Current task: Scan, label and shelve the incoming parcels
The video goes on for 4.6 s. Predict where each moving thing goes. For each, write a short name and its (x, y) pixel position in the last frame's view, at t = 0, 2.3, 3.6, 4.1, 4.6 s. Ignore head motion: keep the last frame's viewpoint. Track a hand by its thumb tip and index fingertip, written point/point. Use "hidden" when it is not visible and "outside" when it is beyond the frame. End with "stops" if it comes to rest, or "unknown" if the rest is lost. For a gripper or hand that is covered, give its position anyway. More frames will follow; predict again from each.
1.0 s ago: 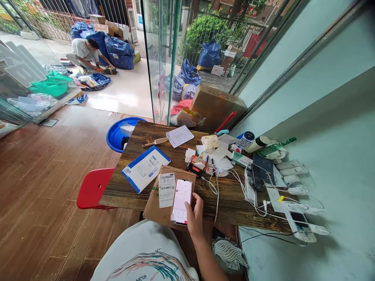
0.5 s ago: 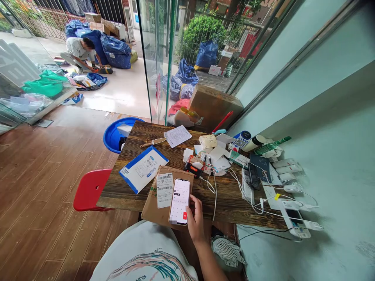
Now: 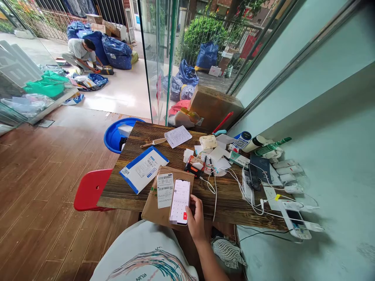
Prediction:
smartphone: (180, 201) (180, 202) (180, 202) (182, 199) (198, 197)
right hand: (188, 205)/(189, 197) (185, 216)/(190, 196) (171, 222)/(190, 196) (176, 213)/(190, 195) (194, 204)/(203, 197)

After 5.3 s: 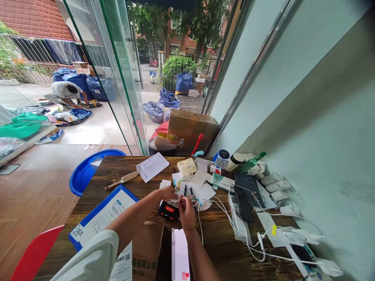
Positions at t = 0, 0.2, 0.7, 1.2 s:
small white printed label sticker: (173, 202) (174, 202) (162, 251) outside
left hand: (178, 197)/(175, 199) (178, 195)/(177, 195) (178, 193)/(177, 185) (88, 259)/(99, 242)
right hand: (179, 201)/(178, 198) (179, 200)/(176, 200) (178, 238)/(177, 242) outside

